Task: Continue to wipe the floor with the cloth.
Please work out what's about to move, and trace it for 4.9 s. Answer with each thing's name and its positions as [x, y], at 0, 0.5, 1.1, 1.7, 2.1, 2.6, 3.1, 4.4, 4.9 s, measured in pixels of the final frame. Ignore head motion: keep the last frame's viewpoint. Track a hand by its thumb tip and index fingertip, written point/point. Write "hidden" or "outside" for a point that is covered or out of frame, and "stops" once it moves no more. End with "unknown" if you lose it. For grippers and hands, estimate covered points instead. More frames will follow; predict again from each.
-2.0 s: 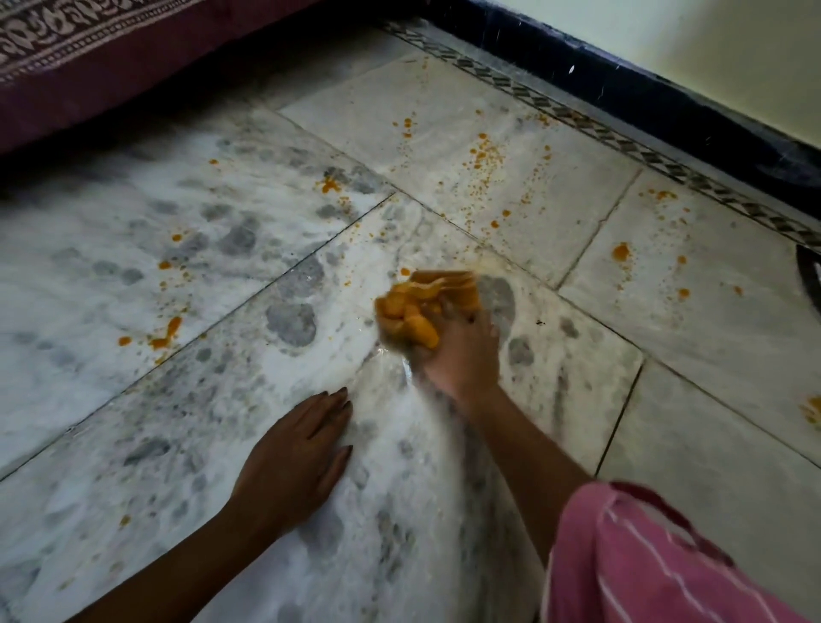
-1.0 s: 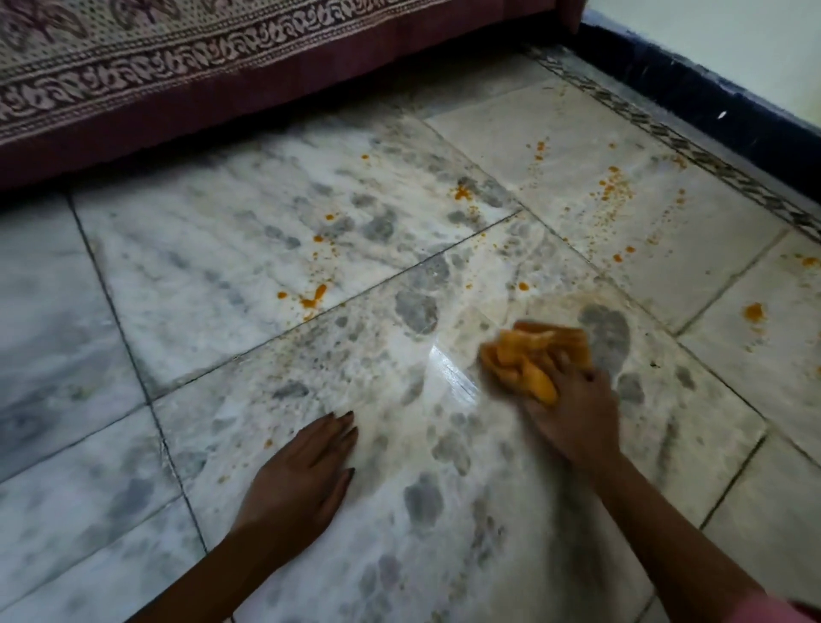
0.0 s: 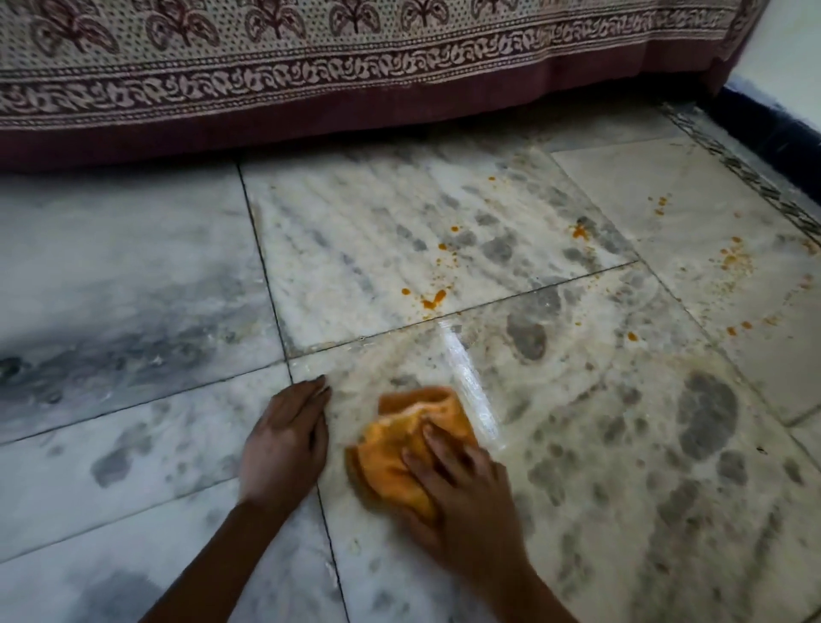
orange cloth: [407, 452] [401, 352] [423, 347] [512, 356] [680, 337] [627, 366] [652, 331] [660, 325] [727, 378]
left hand: [319, 411]/[326, 389] [326, 408]/[333, 384] [360, 384]/[365, 364] [466, 413]/[468, 394] [527, 394]/[525, 384] [572, 376]/[560, 348] [564, 418]/[528, 396] [600, 387]/[581, 364] [608, 381]/[579, 363]
right hand: [397, 499]/[404, 448] [382, 388]/[399, 365] [413, 393]/[421, 362] [508, 401]/[501, 362] [705, 359]/[685, 320] [597, 369]/[626, 328] [645, 332]/[665, 318] [645, 328]/[666, 317] [717, 376]/[744, 366]

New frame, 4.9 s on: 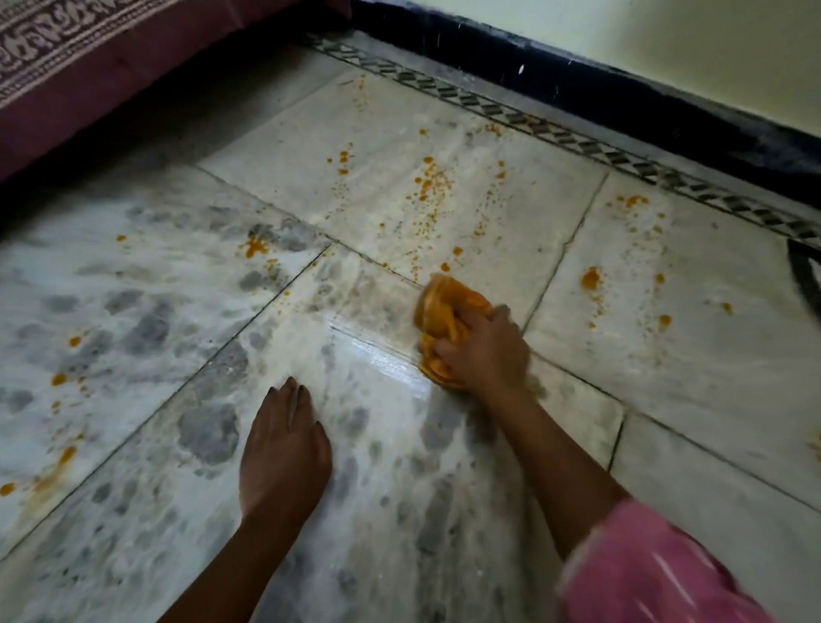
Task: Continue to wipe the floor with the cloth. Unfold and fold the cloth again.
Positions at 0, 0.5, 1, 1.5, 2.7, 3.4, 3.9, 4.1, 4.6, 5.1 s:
orange cloth: [446, 329] [454, 380] [469, 411] [348, 387] outside outside outside hidden outside outside
left hand: [317, 428]/[300, 411] [313, 423]/[296, 401] [312, 428]/[300, 404] [292, 448]/[287, 425] outside unknown
right hand: [433, 336]/[457, 305] [445, 391]/[463, 346] [469, 437]/[469, 381] [337, 419]/[344, 371] outside outside unknown

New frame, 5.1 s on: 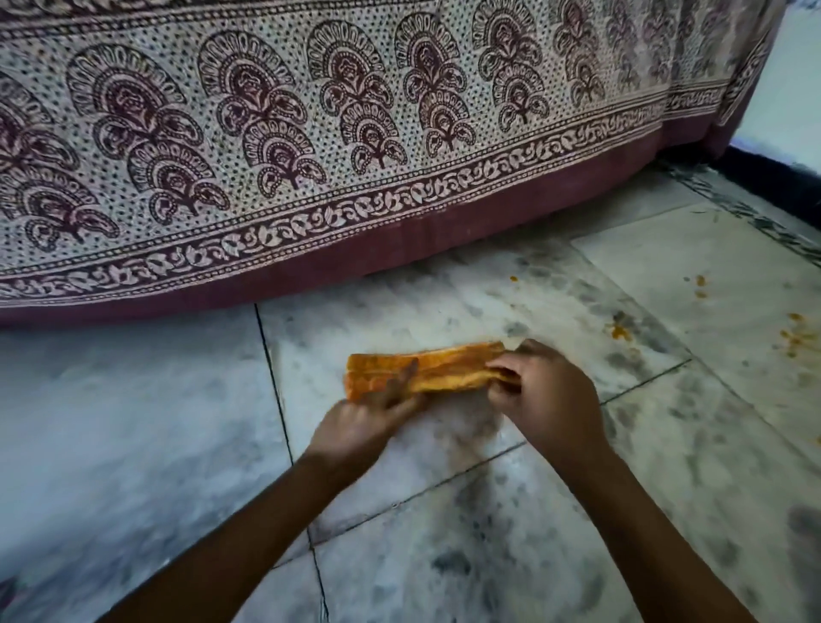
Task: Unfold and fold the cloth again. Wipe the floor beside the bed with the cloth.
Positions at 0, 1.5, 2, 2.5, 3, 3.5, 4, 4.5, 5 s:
orange cloth: [430, 370] [460, 376] [451, 378] [436, 352] [510, 352] [632, 398] [587, 396] [595, 348] [652, 334]
left hand: [376, 411]/[420, 386] [380, 415]/[364, 390] [373, 416]/[364, 391] [372, 419]/[365, 399] [404, 445]/[402, 425] [477, 407]/[475, 386] [502, 374]/[491, 354] [528, 402]/[501, 387] [526, 413]/[496, 394]
right hand: [489, 382]/[482, 364] [436, 384]/[447, 353] [436, 392]/[445, 371] [418, 359]/[425, 338] [488, 353]/[499, 339] [605, 378]/[597, 326] [534, 386]/[567, 351] [576, 346]/[598, 321] [639, 333]/[662, 319]

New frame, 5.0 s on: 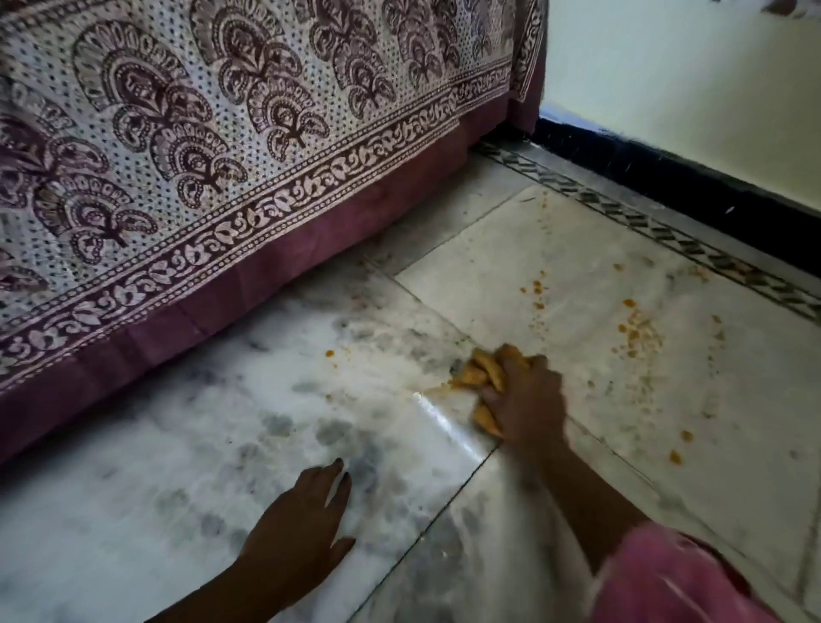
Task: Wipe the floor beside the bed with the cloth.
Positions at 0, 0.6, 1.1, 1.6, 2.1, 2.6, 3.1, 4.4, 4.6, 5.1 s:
orange cloth: [491, 383] [550, 454] [471, 480] [367, 385] [404, 332] [419, 366] [364, 389] [283, 367] [370, 391] [200, 460]
left hand: [350, 566]/[324, 532] [373, 567]/[351, 476] [352, 480]/[336, 453] [305, 458]/[298, 438] [266, 430]/[263, 411] [257, 433]/[255, 409] [252, 432]/[242, 405] [202, 431]/[201, 411] [162, 485]/[168, 457] [123, 502]/[129, 474]
right hand: [477, 386]/[498, 360] [536, 468]/[541, 411] [465, 524]/[456, 458] [357, 401]/[363, 364] [394, 330]/[401, 304] [411, 369]/[411, 331] [370, 423]/[346, 387] [282, 408]/[275, 370] [383, 426]/[355, 390] [195, 519]/[195, 469]

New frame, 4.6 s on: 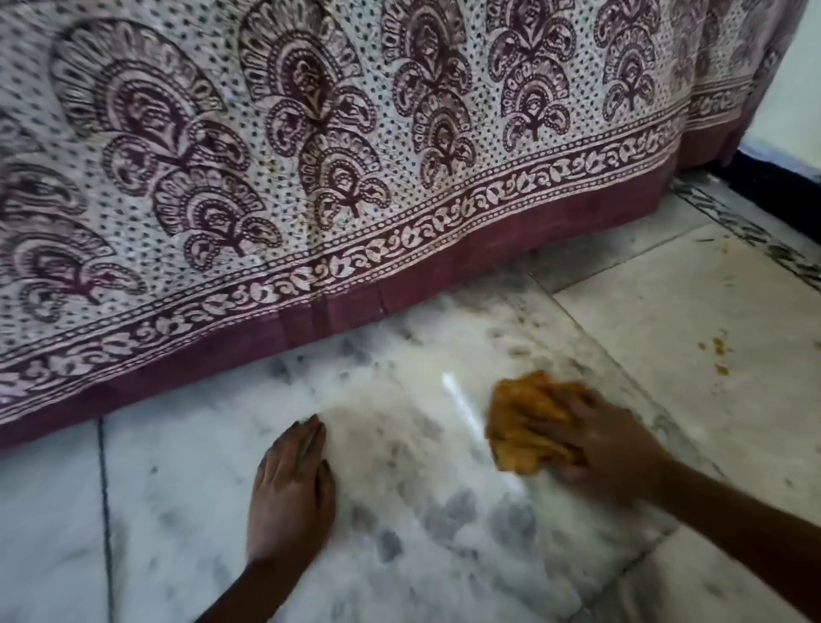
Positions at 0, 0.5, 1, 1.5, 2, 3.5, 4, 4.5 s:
orange cloth: [532, 421] [360, 449] [412, 365] [499, 364] [512, 458] [614, 375] [653, 490] outside
left hand: [319, 463]/[316, 431] [283, 471]/[282, 440] [297, 466]/[291, 437] [317, 483]/[315, 455] [341, 480]/[345, 452] [455, 479]/[440, 450] [624, 442]/[622, 418] outside
right hand: [543, 464]/[515, 415] [355, 513]/[350, 456] [389, 386]/[398, 360] [479, 388]/[491, 362] [515, 509]/[503, 449] [598, 414]/[596, 389] [694, 465]/[691, 482] outside

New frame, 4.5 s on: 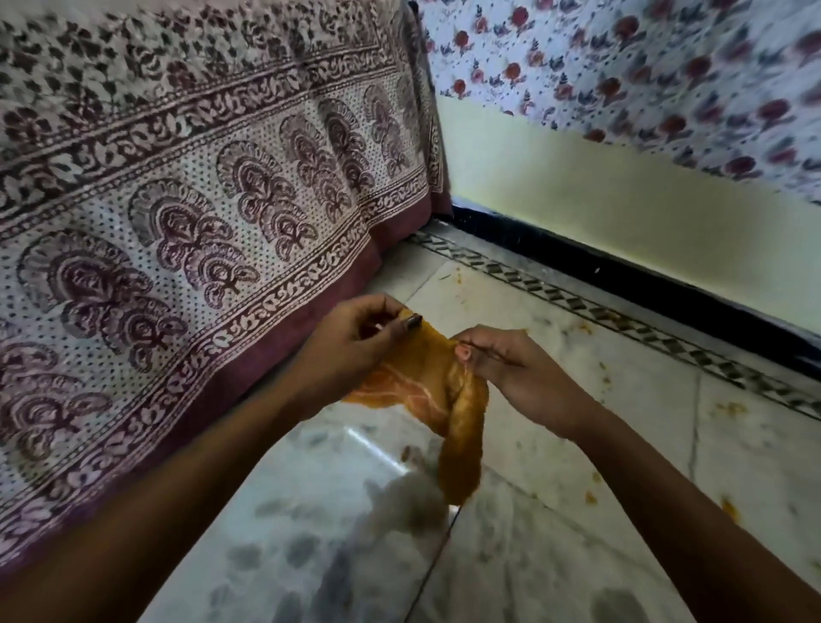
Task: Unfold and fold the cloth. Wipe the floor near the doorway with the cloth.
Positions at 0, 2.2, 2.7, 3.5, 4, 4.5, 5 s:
orange cloth: [430, 392] hidden outside outside outside outside outside

